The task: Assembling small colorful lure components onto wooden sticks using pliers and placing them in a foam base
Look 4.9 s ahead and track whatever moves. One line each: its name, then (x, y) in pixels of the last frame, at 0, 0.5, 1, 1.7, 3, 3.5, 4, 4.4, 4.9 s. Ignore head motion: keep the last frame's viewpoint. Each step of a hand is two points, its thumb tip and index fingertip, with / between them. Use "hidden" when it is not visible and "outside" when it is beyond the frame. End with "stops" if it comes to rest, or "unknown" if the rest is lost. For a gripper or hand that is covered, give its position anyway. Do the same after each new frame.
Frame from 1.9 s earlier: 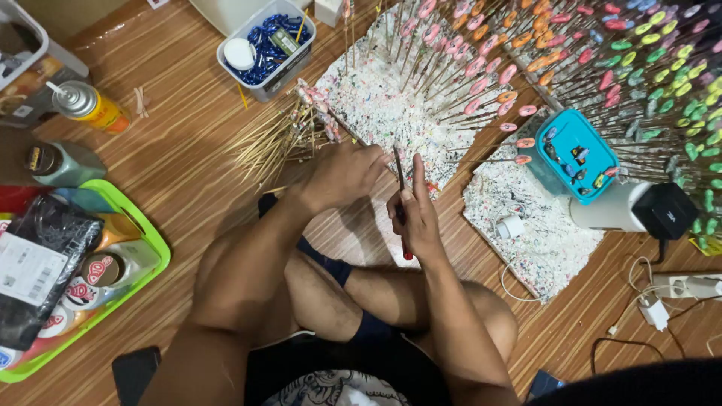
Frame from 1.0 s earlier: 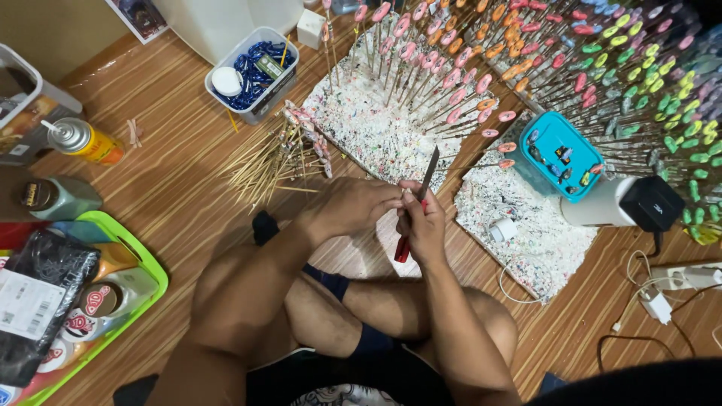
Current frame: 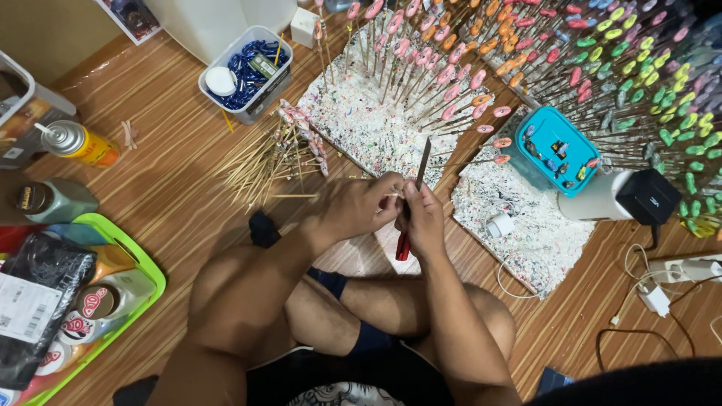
red-handled utility knife: (415, 197) (422, 199) (433, 204) (425, 199) (420, 199) (393, 214) (394, 211) (400, 205) (393, 204)
wooden stick with pink lure piece: (312, 196) (314, 207) (390, 201) (314, 210) (306, 194) (287, 191) (299, 203) (310, 203) (300, 196)
left hand: (391, 200)/(396, 187) (396, 197)/(399, 191) (398, 207)/(397, 202) (387, 202)/(391, 194) (385, 183)/(382, 179) (367, 170)/(364, 166) (376, 182)/(372, 180) (379, 195)/(384, 184) (377, 184)/(382, 174)
right hand: (414, 186)/(401, 185) (413, 190)/(408, 186) (413, 202)/(416, 184) (409, 194)/(411, 189) (431, 187)/(415, 162) (398, 204)/(397, 168) (403, 199)/(404, 167) (409, 192)/(418, 159) (401, 191)/(414, 158)

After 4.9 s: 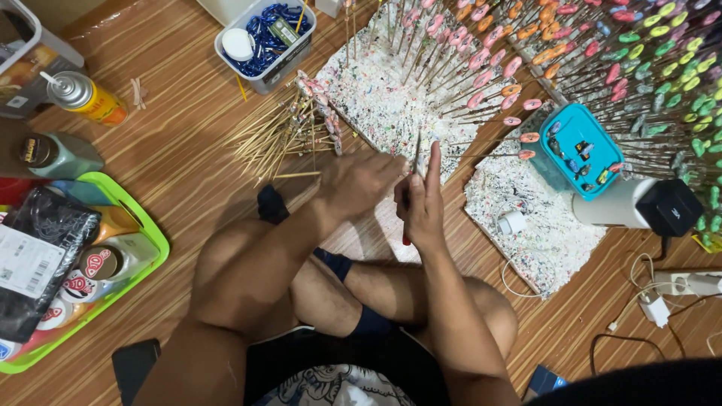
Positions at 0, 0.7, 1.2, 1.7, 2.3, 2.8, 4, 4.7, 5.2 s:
red-handled utility knife: (412, 189) (413, 188) (447, 185) (448, 182) (438, 176) (456, 180) (504, 165) (521, 162) (520, 165)
wooden stick with pink lure piece: (316, 174) (312, 182) (420, 177) (413, 176) hidden hidden hidden hidden hidden
wooden stick with pink lure piece: hidden hidden hidden hidden hidden hidden (361, 137) (357, 141) (372, 157)
left hand: (396, 167)/(402, 158) (397, 162)/(398, 160) (419, 183)/(421, 179) (399, 176)/(404, 164) (310, 119)/(306, 121) (321, 123)/(313, 119) (372, 151)/(369, 142) (368, 156)/(366, 148) (377, 167)/(376, 158)
right hand: (421, 177)/(438, 143) (421, 181)/(436, 145) (441, 176)/(435, 167) (444, 171)/(438, 170) (422, 187)/(442, 153) (442, 184)/(464, 150) (488, 155)/(511, 134) (504, 150)/(524, 130) (507, 152)/(517, 134)

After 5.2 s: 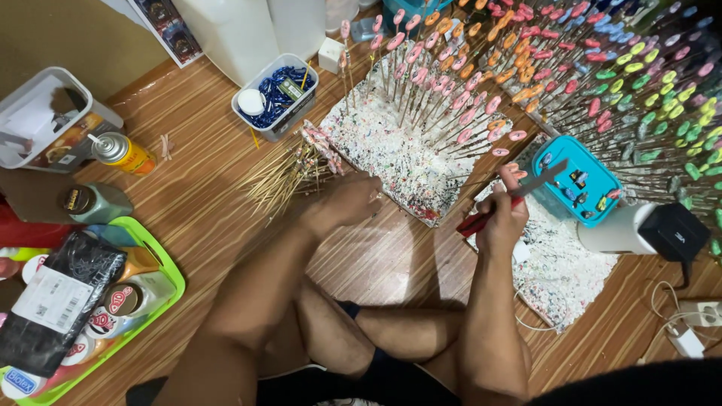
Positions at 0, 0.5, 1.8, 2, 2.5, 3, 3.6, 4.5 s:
red-handled utility knife: (512, 198) (502, 201) (433, 221) (415, 228) (405, 234) (404, 234) (409, 236) (410, 228)
wooden stick with pink lure piece: (372, 196) (371, 204) (329, 209) (317, 202) (307, 199) (307, 197) (315, 203) (320, 214)
left hand: (378, 206)/(377, 196) (400, 223)/(406, 197) (407, 212)/(403, 204) (395, 199)/(397, 193) (386, 189)/(387, 182) (384, 189)/(383, 184) (392, 193)/(391, 198) (394, 203)/(384, 210)
right hand: (497, 187)/(506, 170) (482, 189)/(499, 169) (422, 213)/(423, 197) (423, 223)/(419, 194) (412, 233)/(414, 198) (409, 231)/(411, 197) (417, 225)/(422, 190) (417, 215)/(426, 184)

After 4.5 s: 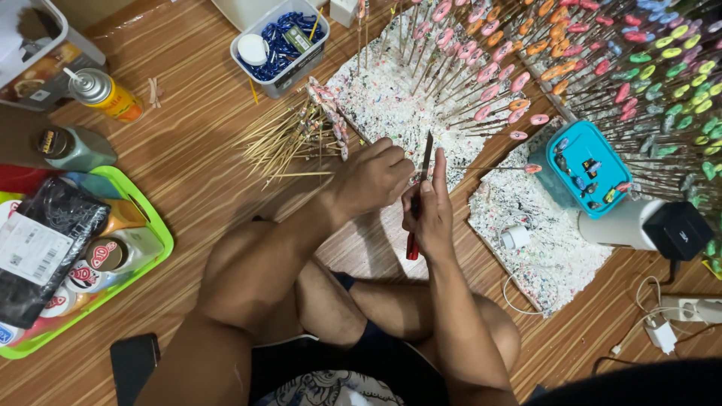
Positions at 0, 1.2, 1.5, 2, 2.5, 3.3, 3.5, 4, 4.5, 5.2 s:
red-handled utility knife: (421, 195) (425, 205) (416, 210) (417, 209) (417, 210) (421, 207) (429, 200) (418, 200) (418, 201) (416, 208)
wooden stick with pink lure piece: (327, 174) (322, 183) (318, 182) (319, 180) (319, 179) (323, 176) (335, 185) (326, 182) (310, 180) (311, 182)
left hand: (407, 168)/(395, 175) (408, 164)/(398, 165) (406, 155)/(395, 162) (405, 152)/(394, 160) (404, 151)/(393, 160) (409, 159)/(402, 168) (419, 179)/(410, 186) (402, 173)/(395, 178) (396, 161)/(386, 165) (399, 161)/(386, 162)
right hand: (430, 182)/(442, 150) (435, 195)/(447, 158) (425, 200)/(437, 165) (424, 199)/(435, 166) (424, 200)/(435, 166) (430, 195)/(440, 159) (439, 185)/(452, 152) (428, 188)/(444, 156) (425, 193)/(440, 159) (425, 197)/(436, 163)

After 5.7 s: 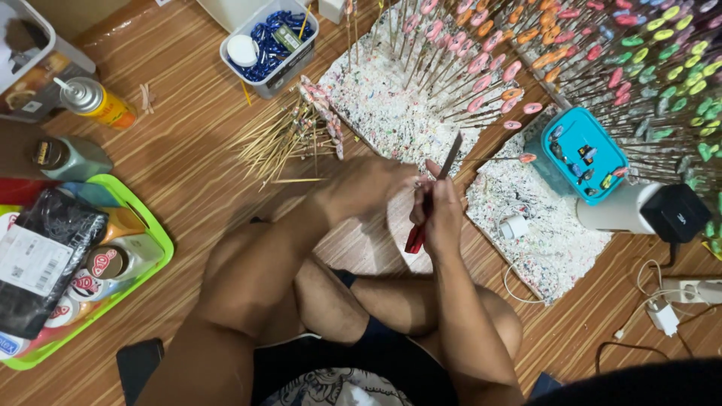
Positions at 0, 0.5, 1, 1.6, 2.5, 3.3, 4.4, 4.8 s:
red-handled utility knife: (434, 192) (440, 191) (438, 189) (441, 189) (457, 186) (450, 188) (482, 187) (526, 180)
wooden stick with pink lure piece: (318, 179) (333, 173) (332, 175) (334, 180) (333, 191) (291, 134) hidden hidden
wooden stick with pink lure piece: hidden hidden hidden hidden hidden hidden (310, 103) (372, 137)
left hand: (406, 182)/(413, 179) (413, 196)/(419, 187) (415, 194)/(418, 185) (411, 189)/(420, 171) (413, 189)/(414, 170) (305, 117)/(311, 117) (320, 92)/(309, 90) (385, 145)/(385, 130)
right hand: (444, 181)/(435, 161) (432, 185)/(430, 167) (434, 182)/(426, 174) (433, 183)/(428, 183) (452, 174)/(446, 170) (445, 177)/(440, 168) (465, 168)/(473, 159) (521, 155)/(532, 158)

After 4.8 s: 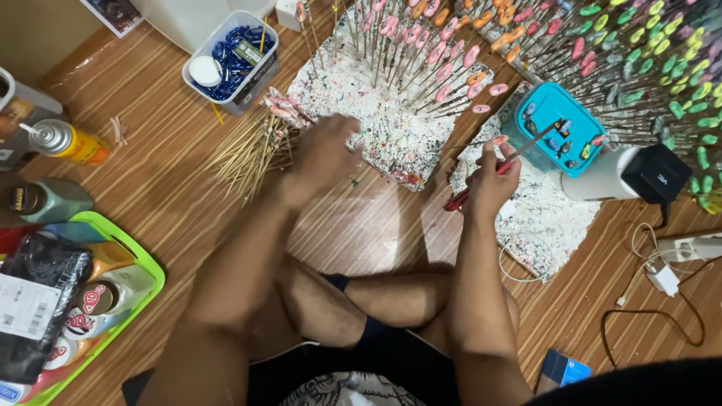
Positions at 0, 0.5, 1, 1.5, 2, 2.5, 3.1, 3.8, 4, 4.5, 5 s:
red-handled utility knife: (501, 168) (486, 162) (490, 165) (432, 178) (419, 186) (389, 204) (389, 205) (388, 207) (394, 201) (398, 193) (386, 199)
wooden stick with pink lure piece: (344, 141) (352, 177) (336, 154) (306, 164) (303, 175) (285, 165) (282, 165) (285, 171) (296, 177) (305, 183) (288, 188)
left hand: (358, 148)/(356, 132) (386, 202)/(392, 172) (369, 149)/(368, 142) (382, 179)/(385, 169) (384, 177)/(392, 167) (366, 159)/(367, 152) (364, 155)/(361, 149) (367, 152)/(366, 158) (375, 164)/(371, 167) (382, 171)/(375, 177) (367, 159)/(363, 168)
right hand: (492, 143)/(504, 146) (475, 144)/(481, 144) (476, 149)/(479, 150) (416, 173)/(414, 157) (418, 177)/(407, 156) (395, 200)/(398, 160) (395, 200)/(396, 161) (393, 196)/(399, 157) (400, 187)/(406, 148) (405, 181)/(414, 142) (393, 186)/(401, 149)

